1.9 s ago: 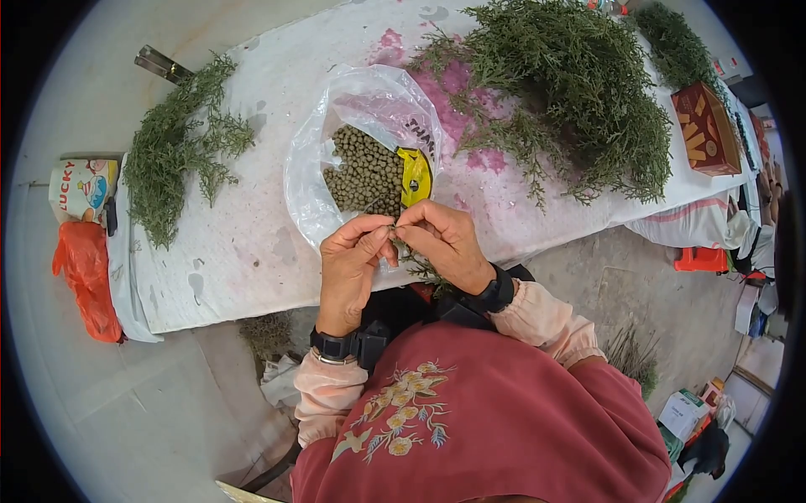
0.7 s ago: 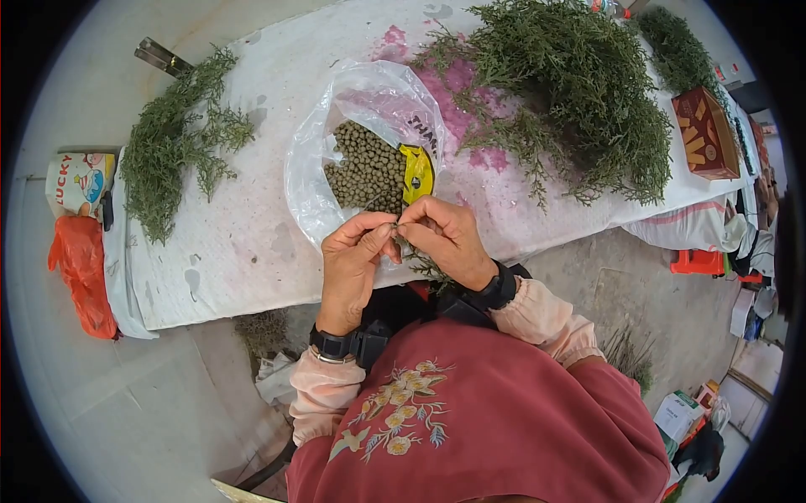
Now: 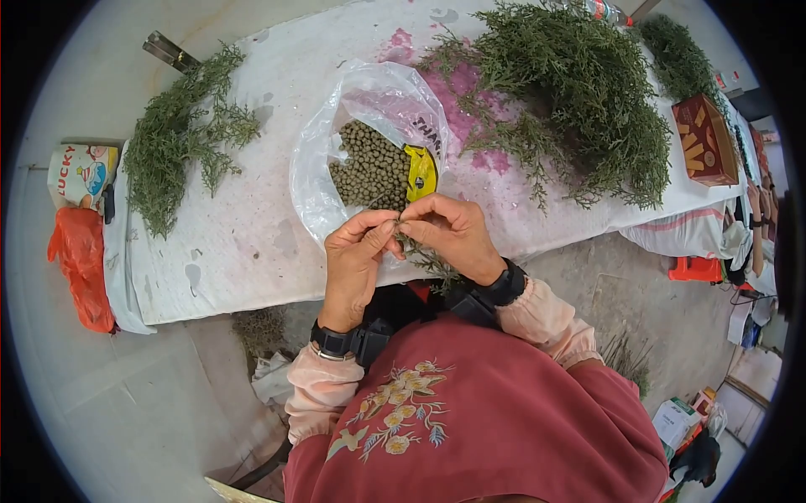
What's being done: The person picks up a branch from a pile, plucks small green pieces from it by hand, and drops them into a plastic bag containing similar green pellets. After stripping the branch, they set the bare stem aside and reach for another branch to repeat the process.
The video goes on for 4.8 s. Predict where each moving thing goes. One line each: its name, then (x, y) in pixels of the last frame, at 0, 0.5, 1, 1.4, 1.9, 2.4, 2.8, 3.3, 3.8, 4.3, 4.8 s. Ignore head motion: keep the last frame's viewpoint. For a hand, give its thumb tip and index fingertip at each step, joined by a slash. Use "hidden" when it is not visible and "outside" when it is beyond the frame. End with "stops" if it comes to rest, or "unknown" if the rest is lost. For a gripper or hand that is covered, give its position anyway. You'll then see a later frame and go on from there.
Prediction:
green cypress sprig: (427, 259) (427, 260) (424, 258) (422, 257) (422, 259) (424, 237) (263, 238) hidden hidden hidden hidden
green cypress sprig: hidden hidden hidden hidden hidden hidden hidden hidden (503, 231) (386, 178) (534, 294)
left hand: (386, 223)/(393, 214) (389, 227)/(396, 216) (390, 225)/(395, 216) (391, 226)/(396, 217) (393, 227)/(398, 219) (419, 249)/(415, 206) (260, 248)/(256, 214) (87, 178)/(93, 171) (456, 288)/(455, 221) (391, 201)/(378, 177) (538, 283)/(544, 275)
right hand: (408, 226)/(407, 222) (412, 226)/(410, 226) (411, 228)/(409, 224) (410, 228)/(410, 224) (410, 226)/(411, 224) (444, 191)/(435, 182) (510, 179)/(506, 144) (534, 147)/(524, 117) (529, 232)/(507, 208) (540, 209)/(537, 177) (529, 163)/(529, 143)

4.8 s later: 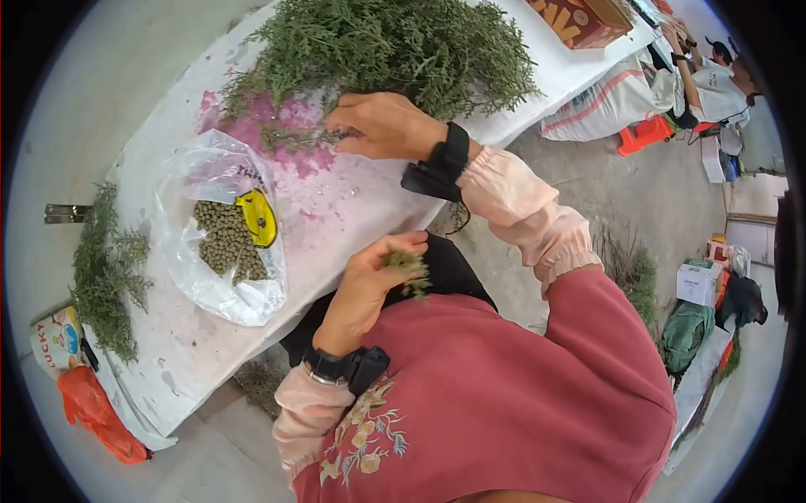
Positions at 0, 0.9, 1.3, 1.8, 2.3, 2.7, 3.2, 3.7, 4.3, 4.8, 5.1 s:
green cypress sprig: (408, 269) (438, 202) (446, 194) (431, 227) (292, 284) (311, 287) (306, 308) (342, 281) (329, 302) (330, 304) (323, 300)
left hand: (404, 257)/(412, 244) (454, 209)/(458, 197) (453, 197)/(457, 186) (446, 238)/(459, 240) (296, 283)/(320, 282) (326, 300)/(347, 308) (311, 330)/(338, 355) (290, 306)/(287, 287) (291, 297)/(290, 288) (289, 303)/(288, 301) (288, 303)/(286, 300)
right hand: (343, 144)/(333, 125) (342, 117)/(334, 106) (514, 146)/(498, 109) (532, 168)/(529, 145) (360, 176)/(340, 122) (293, 271)/(276, 241) (301, 273)/(277, 281) (319, 271)/(319, 262) (315, 295)/(304, 281) (308, 298)/(303, 295) (306, 295)/(302, 292)

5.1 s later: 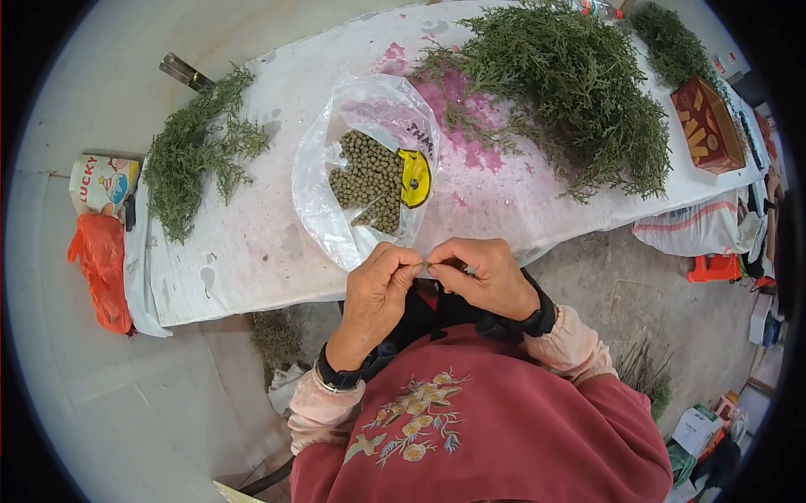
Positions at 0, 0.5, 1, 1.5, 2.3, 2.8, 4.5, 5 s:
green cypress sprig: (453, 279) (455, 261) (450, 251) (432, 250) (426, 255) hidden (426, 260) (427, 260)
small green pellet: hidden hidden (385, 207) (394, 218) (400, 223) hidden (402, 226) (403, 226)
left hand: (417, 266)/(417, 263) (387, 218)/(386, 206) (382, 213)/(381, 206) (381, 216)/(388, 205) (389, 221)/(396, 212) unknown
right hand: (440, 267)/(436, 262) (435, 236)/(433, 232) (427, 214)/(425, 211) (416, 221)/(418, 213) (417, 222)/(418, 213) unknown

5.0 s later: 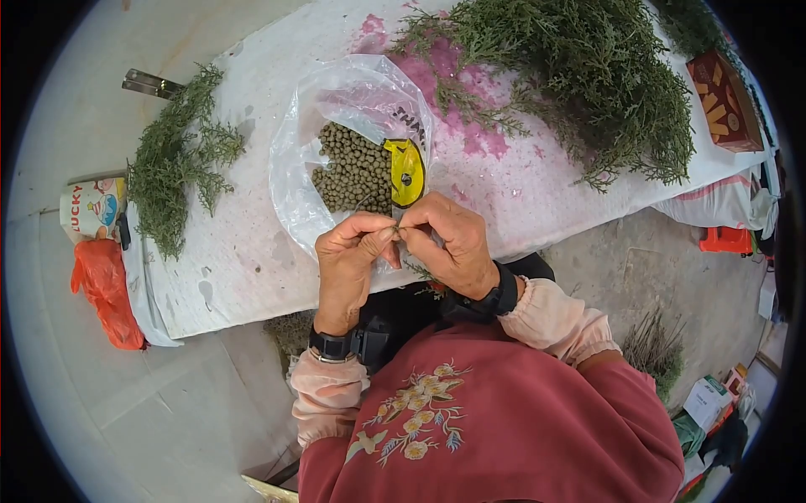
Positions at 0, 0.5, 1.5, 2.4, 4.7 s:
green cypress sprig: (424, 272) (423, 273) (421, 271) (382, 274) hidden
left hand: (386, 231)/(393, 224) (387, 232)/(394, 227) (383, 231)/(390, 222) (398, 313)/(403, 294) unknown
right hand: (410, 233)/(411, 229) (409, 233)/(410, 229) (408, 229)/(407, 227) (389, 230)/(378, 216) (604, 158)/(594, 120)

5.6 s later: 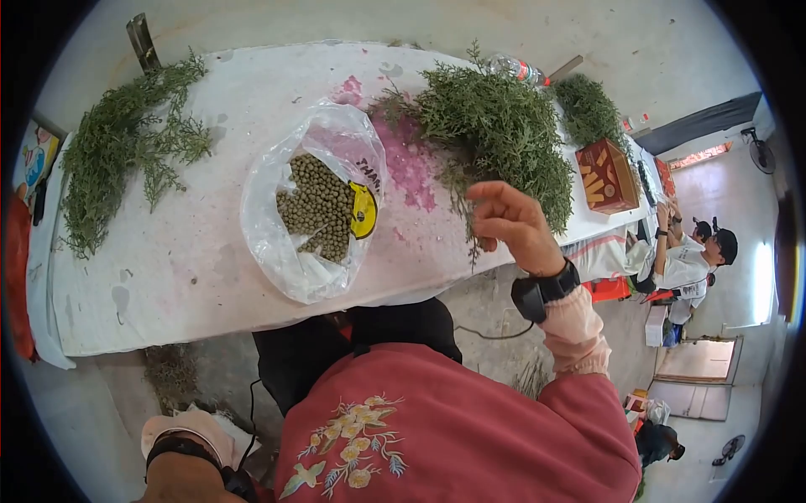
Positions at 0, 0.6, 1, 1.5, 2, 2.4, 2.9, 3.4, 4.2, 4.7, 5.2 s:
green cypress sprig: (469, 224) (449, 290) (432, 279) (434, 285) (445, 272) (444, 296) (433, 273) (443, 279) (411, 274) (391, 277) (392, 277)
right hand: (479, 225)/(468, 196) (437, 279)/(426, 273) (455, 252)/(444, 239) (431, 252)/(426, 238) (441, 251)/(428, 250) (436, 256)/(421, 255) (422, 263)/(417, 254) (430, 246)/(422, 245) (395, 241)/(387, 241) (371, 254)/(366, 251) (372, 253)/(369, 250)

